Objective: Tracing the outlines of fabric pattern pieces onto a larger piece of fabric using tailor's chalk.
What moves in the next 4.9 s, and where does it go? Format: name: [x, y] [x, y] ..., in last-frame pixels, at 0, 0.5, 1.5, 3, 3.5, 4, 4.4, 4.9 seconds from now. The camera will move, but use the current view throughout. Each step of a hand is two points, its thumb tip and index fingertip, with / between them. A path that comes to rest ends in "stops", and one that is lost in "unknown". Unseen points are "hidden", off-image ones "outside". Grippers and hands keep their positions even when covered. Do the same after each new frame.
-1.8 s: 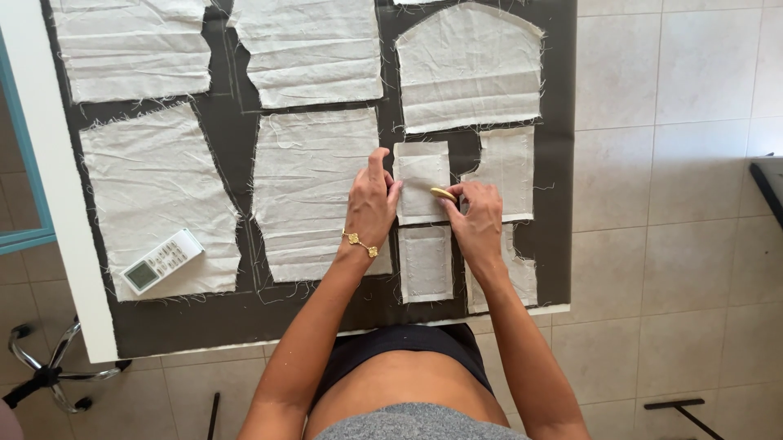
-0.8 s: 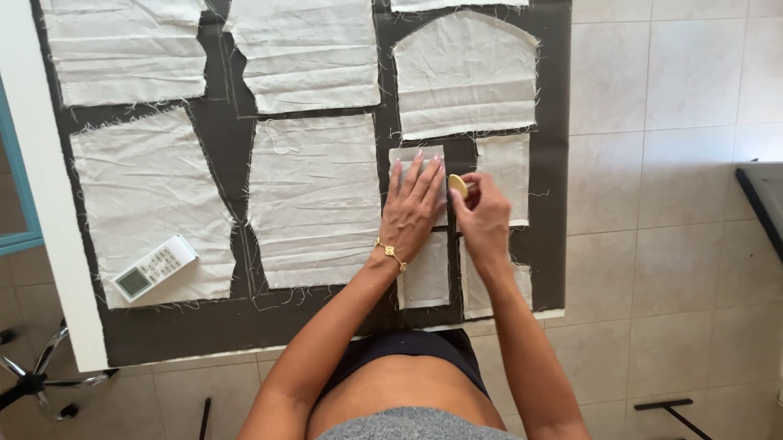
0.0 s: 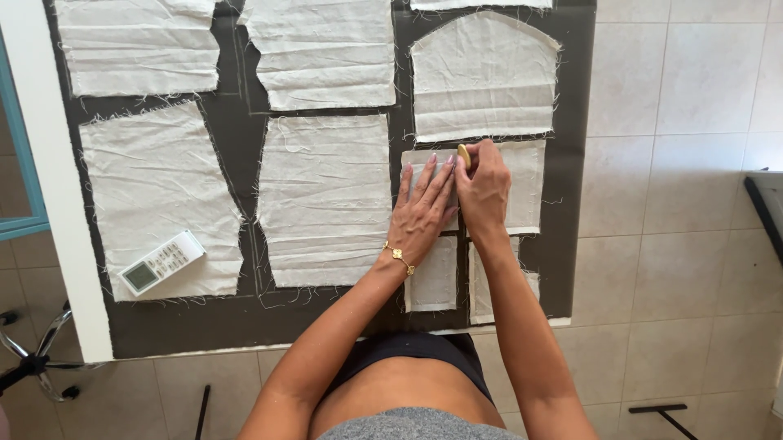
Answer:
yellow tailor's chalk: [464, 155] [465, 147] [427, 150] [467, 188] [467, 216] [478, 218] [403, 183] [400, 180]
left hand: [457, 206]/[457, 170] [457, 206]/[458, 171] [454, 208]/[459, 177] [451, 202]/[458, 171] [452, 202]/[457, 170] [449, 203]/[455, 171] [445, 255]/[444, 225] [446, 265]/[439, 231]
right hand: [460, 157]/[466, 150] [465, 149]/[460, 144] [430, 151]/[425, 147] [463, 192]/[466, 182] [465, 222]/[466, 211] [474, 223]/[478, 208] [400, 189]/[401, 172] [399, 185]/[400, 173]

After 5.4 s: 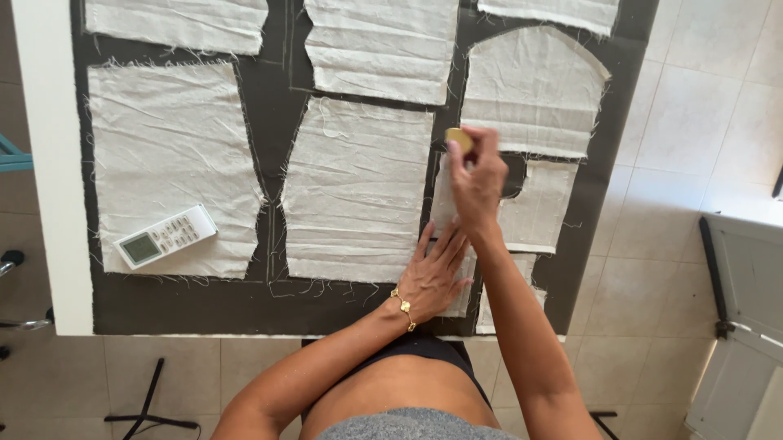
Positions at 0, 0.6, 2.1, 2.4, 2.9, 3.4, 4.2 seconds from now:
yellow tailor's chalk: [458, 139] [443, 191] [441, 221] [439, 240] [442, 247] [446, 245] [464, 245]
left hand: [476, 278]/[469, 241] [408, 197]/[440, 162] [428, 204]/[450, 191] [431, 205]/[449, 194] [444, 225]/[452, 196] stops
right hand: [449, 144]/[461, 127] [434, 193]/[443, 181] [434, 226]/[444, 215] [434, 244]/[439, 235] [444, 247]/[440, 246] [451, 244]/[443, 245] [470, 247]/[463, 246]

